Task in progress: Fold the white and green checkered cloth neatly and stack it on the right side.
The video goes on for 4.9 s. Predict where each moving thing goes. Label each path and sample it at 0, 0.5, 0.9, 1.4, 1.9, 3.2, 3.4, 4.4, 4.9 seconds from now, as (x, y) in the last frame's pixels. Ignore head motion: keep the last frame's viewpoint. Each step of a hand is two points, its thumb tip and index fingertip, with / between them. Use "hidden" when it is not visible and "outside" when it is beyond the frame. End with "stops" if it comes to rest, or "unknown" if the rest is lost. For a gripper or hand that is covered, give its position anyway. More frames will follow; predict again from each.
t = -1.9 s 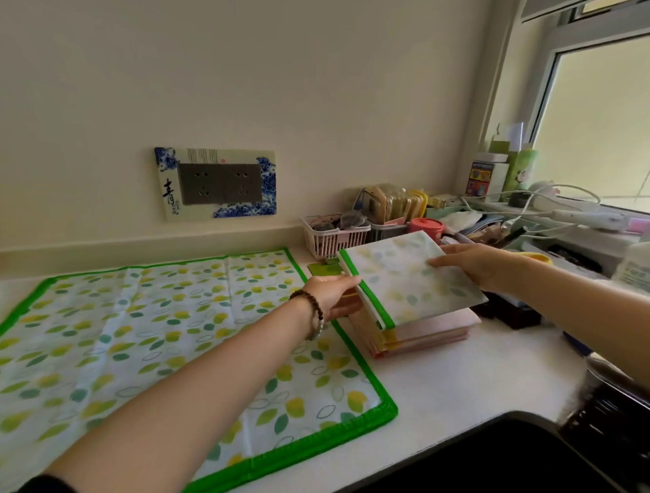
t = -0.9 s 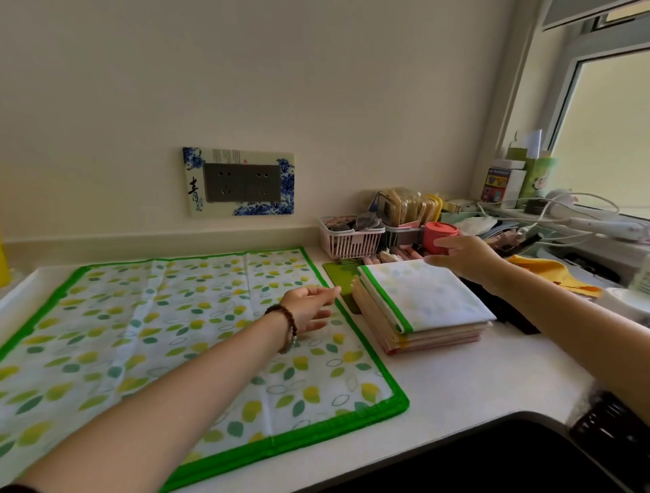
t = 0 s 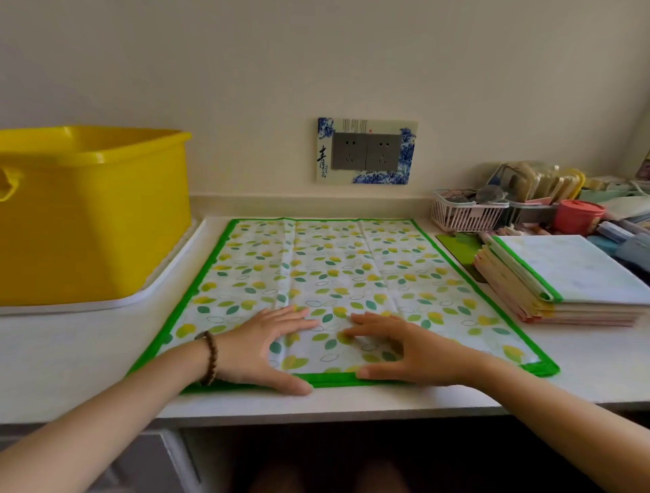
white cloth with green and yellow leaf pattern: (330, 285) (330, 285) (329, 275) (347, 268) (335, 275) stops
left hand: (309, 387)/(325, 317) (308, 375)/(319, 358) (306, 306)/(293, 313) (308, 226)/(306, 223) (330, 274)/(327, 257) (335, 286)/(322, 261) (336, 287)/(326, 264) (270, 285)/(269, 268) (300, 291)/(308, 283)
right hand: (355, 372)/(338, 328) (361, 368)/(346, 357) (390, 310)/(388, 316) (373, 229)/(374, 229) (362, 247)/(365, 247) (417, 267)/(423, 254) (369, 272)/(368, 252) (346, 286)/(341, 265) (346, 287)/(343, 266)

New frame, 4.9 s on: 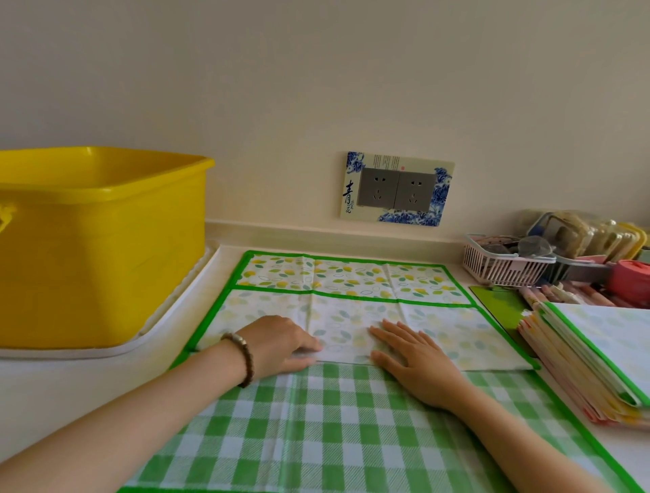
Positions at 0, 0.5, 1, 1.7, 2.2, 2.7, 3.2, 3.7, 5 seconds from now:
white cloth with green and yellow leaf pattern: (350, 317) (351, 311) (380, 357) (360, 333) (356, 328) (354, 328) (357, 327) (351, 326) (364, 329)
left hand: (318, 353)/(327, 340) (319, 329)/(324, 330) (328, 324)/(332, 324) (354, 345)/(356, 319) (347, 346)/(344, 318) (347, 347)/(342, 316) (350, 347)/(341, 315) (355, 353)/(342, 316) (271, 349)/(281, 318)
right hand: (372, 352)/(368, 322) (400, 352)/(387, 336) (448, 342)/(455, 357) (399, 314)/(400, 313) (393, 299)/(394, 298) (363, 309)/(360, 301) (360, 326)/(365, 305) (447, 334)/(450, 314) (359, 339)/(364, 313)

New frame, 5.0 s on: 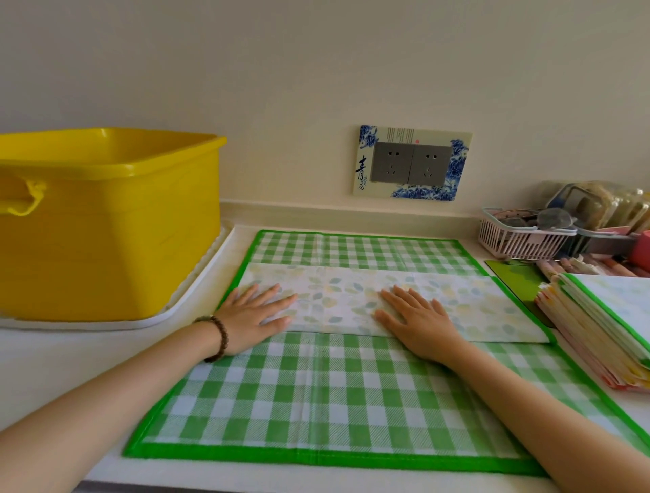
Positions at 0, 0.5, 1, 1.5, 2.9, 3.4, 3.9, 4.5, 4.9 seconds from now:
white cloth with green and yellow leaf pattern: (381, 302) (376, 302) (369, 302) (381, 324) (393, 331) (402, 290) (395, 287) stops
left hand: (292, 319)/(299, 292) (336, 289)/(323, 266) (362, 285)/(343, 263) (345, 293)/(337, 299) (345, 435)/(368, 335) (333, 293)/(348, 315) (359, 312)/(340, 292) (382, 336)/(389, 320) (381, 336)/(387, 321)
right hand: (376, 311)/(380, 287) (415, 320)/(404, 305) (443, 334)/(422, 333) (429, 299)/(436, 278) (460, 362)/(429, 341) (450, 322)/(444, 322) (431, 304)/(441, 315) (426, 292)/(433, 269) (400, 345)/(386, 316)

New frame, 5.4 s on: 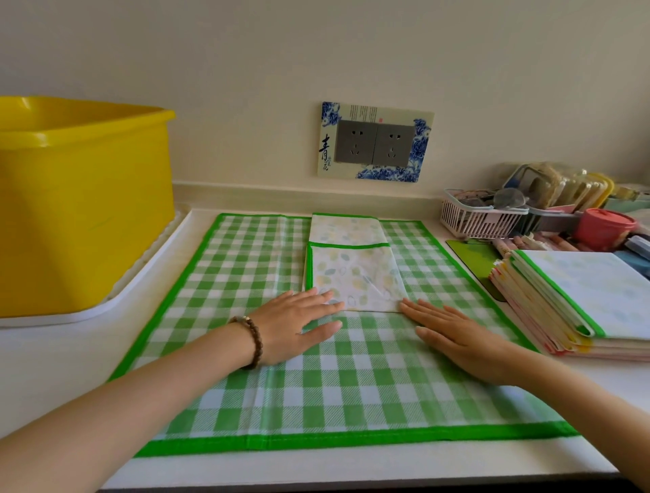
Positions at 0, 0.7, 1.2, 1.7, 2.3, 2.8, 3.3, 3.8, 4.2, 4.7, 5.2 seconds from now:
white cloth with green and yellow leaf pattern: (351, 266) (351, 263) (353, 298) (363, 331) (366, 265) (355, 269) (351, 277) (347, 279) (348, 280) stops
left hand: (338, 326)/(347, 301) (339, 323)/(343, 293) (270, 308)/(330, 283) (308, 403)/(346, 332) (318, 308)/(323, 291) (318, 283)/(296, 255) (331, 280)/(328, 262) (330, 282)/(330, 263) (329, 257)/(327, 242) (327, 262)/(321, 245) (327, 263)/(321, 245)
right hand: (415, 332)/(394, 303) (402, 298)/(382, 283) (424, 353)/(410, 322) (406, 376)/(379, 327) (403, 287)/(401, 313) (389, 284)/(399, 290) (375, 271)/(383, 243) (345, 270)/(348, 253) (362, 271)/(371, 254) (331, 258)/(332, 243) (364, 263)/(378, 245)

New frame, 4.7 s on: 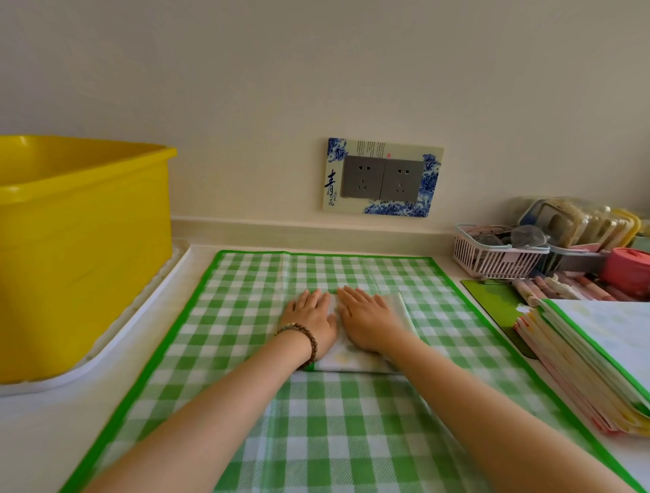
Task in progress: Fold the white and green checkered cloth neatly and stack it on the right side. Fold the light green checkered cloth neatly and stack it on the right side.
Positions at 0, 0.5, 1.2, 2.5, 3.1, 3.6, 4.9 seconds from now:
white cloth with green and yellow leaf pattern: (357, 331) (361, 332) (363, 330) outside (644, 349) (639, 340) (639, 340)
left hand: (333, 309)/(327, 288) (333, 310)/(327, 288) (318, 315)/(313, 317) (607, 323)/(602, 318) (588, 329)/(566, 322) (508, 321)/(483, 314) outside/(332, 488)
right hand: (338, 304)/(338, 286) (375, 310)/(389, 288) (405, 325)/(411, 330) outside outside outside outside/(353, 486)

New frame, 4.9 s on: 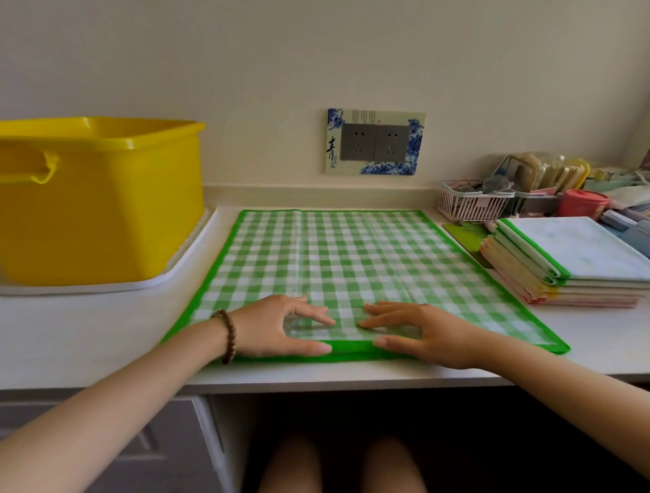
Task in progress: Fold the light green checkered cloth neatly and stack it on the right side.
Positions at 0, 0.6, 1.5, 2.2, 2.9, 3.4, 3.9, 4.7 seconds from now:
white and green checkered cloth: (345, 272) (345, 276) (347, 281) (354, 249) (344, 257) (341, 254) stops
left hand: (330, 351)/(341, 323) (331, 371)/(345, 339) (330, 297)/(328, 310) (330, 210)/(316, 217) (339, 271)/(334, 251) stops
right hand: (374, 344)/(355, 323) (377, 369)/(356, 337) (384, 315)/(372, 319) (380, 202)/(380, 206) (361, 229)/(361, 231) (339, 253)/(337, 243) (366, 256)/(363, 243) (350, 272)/(346, 253)

